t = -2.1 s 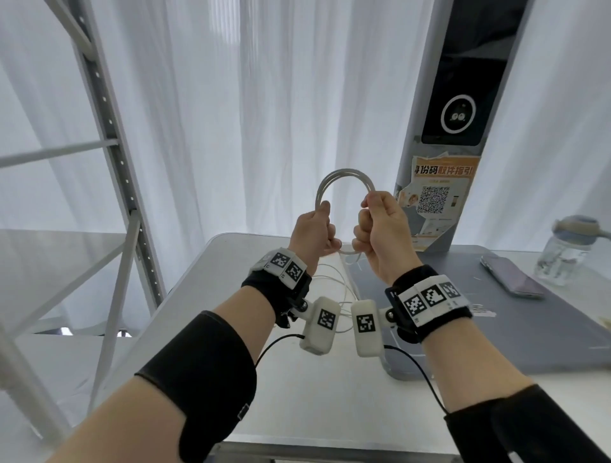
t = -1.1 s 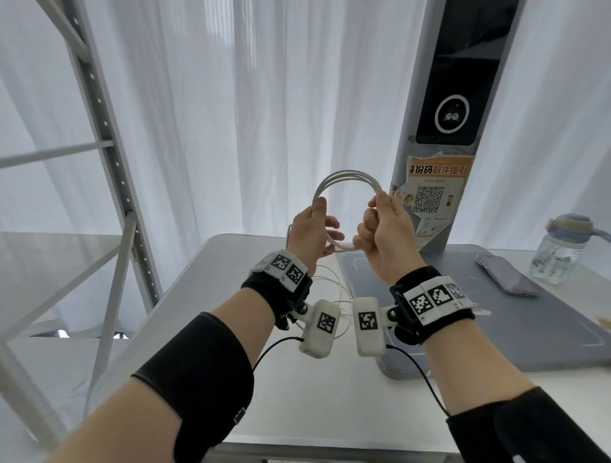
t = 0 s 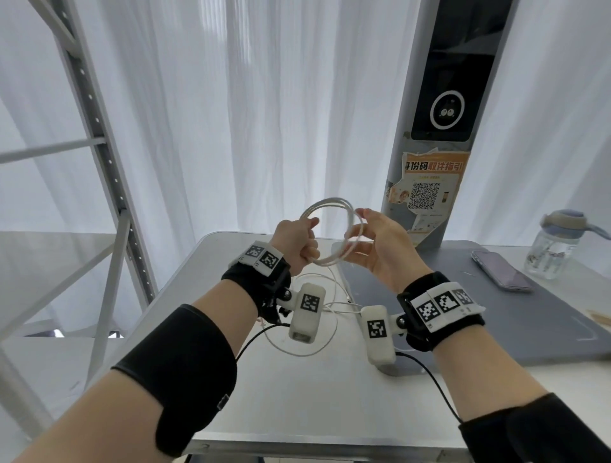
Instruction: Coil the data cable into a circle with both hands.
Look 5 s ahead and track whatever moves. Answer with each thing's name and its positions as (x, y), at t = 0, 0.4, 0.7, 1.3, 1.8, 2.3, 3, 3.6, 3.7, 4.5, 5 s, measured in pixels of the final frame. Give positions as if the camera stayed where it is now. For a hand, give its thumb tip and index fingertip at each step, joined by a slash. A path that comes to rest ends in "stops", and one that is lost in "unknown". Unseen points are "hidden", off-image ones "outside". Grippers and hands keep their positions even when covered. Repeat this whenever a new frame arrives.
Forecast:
white data cable: (332, 202) (319, 213) (323, 214) (319, 214) (330, 213) (348, 218) (350, 244) (346, 278) (344, 277) (321, 234) (311, 252)
left hand: (309, 229)/(319, 227) (301, 242)/(307, 231) (304, 241)/(311, 234) (305, 246)/(310, 236) (321, 252)/(340, 251) (313, 229)/(308, 226) (344, 239)/(348, 248) (325, 230)/(336, 238) (325, 229)/(335, 236) (285, 201)/(295, 205) (271, 210)/(283, 219)
right hand: (364, 214)/(351, 218) (315, 257)/(311, 245) (309, 255)/(306, 240) (313, 250)/(305, 243) (333, 237)/(327, 239) (356, 225)/(351, 226) (340, 229)/(342, 231) (357, 221)/(358, 224) (361, 215)/(356, 227) (347, 213)/(315, 254) (343, 237)/(342, 249)

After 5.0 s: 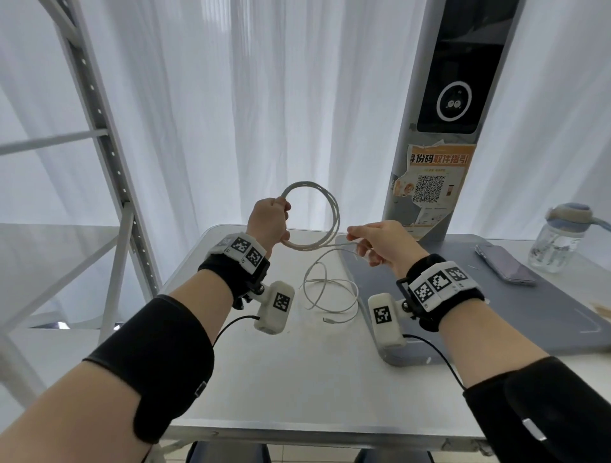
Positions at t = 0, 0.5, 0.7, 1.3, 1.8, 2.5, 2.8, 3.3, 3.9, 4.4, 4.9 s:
white data cable: (317, 244) (324, 277) (325, 280) (334, 297) (334, 290) (338, 284) (339, 281) (340, 271) (337, 221) (336, 186) (335, 170)
left hand: (277, 202)/(290, 211) (309, 220)/(313, 238) (315, 224)/(316, 242) (335, 245)/(333, 236) (339, 223)/(338, 231) (348, 216)/(346, 239) (347, 209)/(337, 231) (346, 196)/(337, 223) (324, 143)/(315, 167) (323, 118)/(320, 143) (310, 113)/(312, 132)
right hand: (349, 229)/(349, 241) (351, 208)/(340, 232) (343, 207)/(332, 232) (326, 227)/(341, 255) (338, 224)/(342, 246) (348, 196)/(344, 242) (357, 195)/(359, 234) (371, 192)/(378, 214) (381, 152)/(391, 181) (387, 113)/(389, 141) (390, 120)/(382, 147)

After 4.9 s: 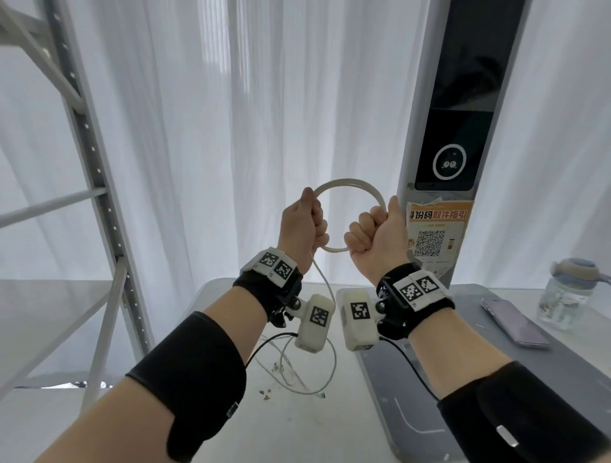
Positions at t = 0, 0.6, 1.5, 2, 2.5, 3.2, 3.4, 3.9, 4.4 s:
white data cable: (336, 249) (332, 248) (328, 237) (328, 240) (323, 243) (325, 202) (326, 201) (327, 202) (320, 203)
left hand: (309, 192)/(312, 213) (316, 190)/(311, 223) (310, 197)/(302, 201) (305, 201)/(298, 209) (302, 203)/(295, 213) (328, 212)/(339, 222) (329, 216)/(339, 233) (337, 227)/(347, 237) (336, 231)/(343, 236)
right hand: (391, 197)/(384, 227) (372, 192)/(377, 228) (364, 195)/(349, 224) (361, 195)/(345, 223) (346, 196)/(340, 227) (346, 197)/(337, 218) (347, 199)/(336, 216) (347, 201)/(336, 216) (331, 200)/(321, 220)

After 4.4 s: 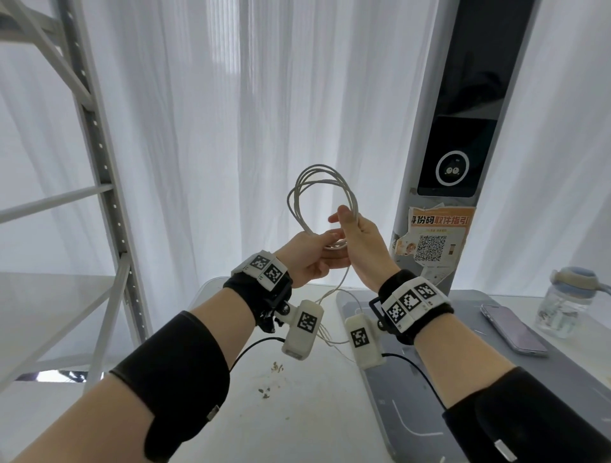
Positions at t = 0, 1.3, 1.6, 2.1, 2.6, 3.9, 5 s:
white data cable: (325, 205) (326, 220) (327, 224) (331, 237) (327, 289) (323, 287) (326, 291)
left hand: (339, 233)/(346, 239) (326, 242)/(329, 255) (343, 248)/(337, 270) (342, 270)/(333, 286) (328, 306)/(321, 321) (302, 250)/(305, 277) (289, 254)/(294, 270)
right hand: (335, 202)/(325, 222) (340, 232)/(335, 246) (341, 233)/(335, 248) (343, 242)/(344, 259) (337, 248)/(341, 251) (343, 233)/(362, 257) (330, 260)/(339, 248)

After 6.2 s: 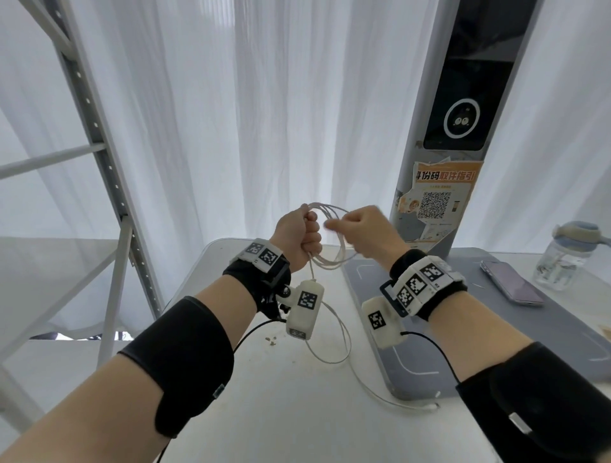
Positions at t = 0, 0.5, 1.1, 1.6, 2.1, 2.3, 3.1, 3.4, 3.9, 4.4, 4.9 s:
white data cable: (330, 253) (329, 269) (327, 274) (312, 228) (292, 203) (300, 206) (315, 234) (313, 251) (318, 283) (328, 301) (325, 302)
left hand: (306, 208)/(310, 220) (312, 197)/(304, 219) (312, 203)/(297, 226) (276, 187)/(272, 209) (244, 159)/(248, 182) (257, 160)/(258, 186) (282, 178)/(274, 203) (293, 196)/(278, 217) (314, 208)/(301, 235) (337, 200)/(326, 253) (331, 215)/(327, 252)
right hand: (324, 226)/(344, 238) (342, 200)/(358, 222) (346, 196)/(361, 219) (312, 218)/(297, 248) (343, 258)/(344, 260) (353, 273)/(352, 264) (329, 249)/(328, 255) (349, 251)/(338, 252) (336, 199)/(325, 218) (321, 231)/(332, 255) (329, 237)/(334, 255)

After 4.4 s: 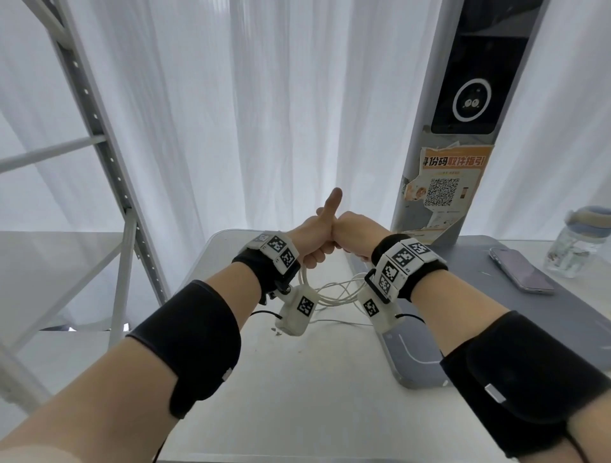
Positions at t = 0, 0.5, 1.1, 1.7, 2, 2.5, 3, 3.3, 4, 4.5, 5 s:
white data cable: (334, 291) (331, 292) (328, 301) (329, 321) (330, 322) (334, 302) (354, 213) (364, 198) (370, 198) (359, 219) (335, 277)
left hand: (341, 188)/(331, 242) (335, 203)/(332, 241) (326, 234)/(321, 256) (332, 238)/(323, 268) (331, 243)/(320, 273) (339, 217)/(327, 249) (346, 216)/(346, 234) (345, 246)/(346, 249) (313, 251)/(310, 252) (306, 235)/(314, 245) (304, 240)/(292, 245)
right hand: (325, 220)/(337, 244) (334, 226)/(339, 245) (331, 230)/(334, 252) (341, 240)/(343, 264) (358, 245)/(361, 270) (356, 215)/(362, 241) (400, 185)/(401, 207) (415, 174)/(419, 192) (437, 198)/(427, 204) (423, 197)/(408, 213) (337, 234)/(343, 250)

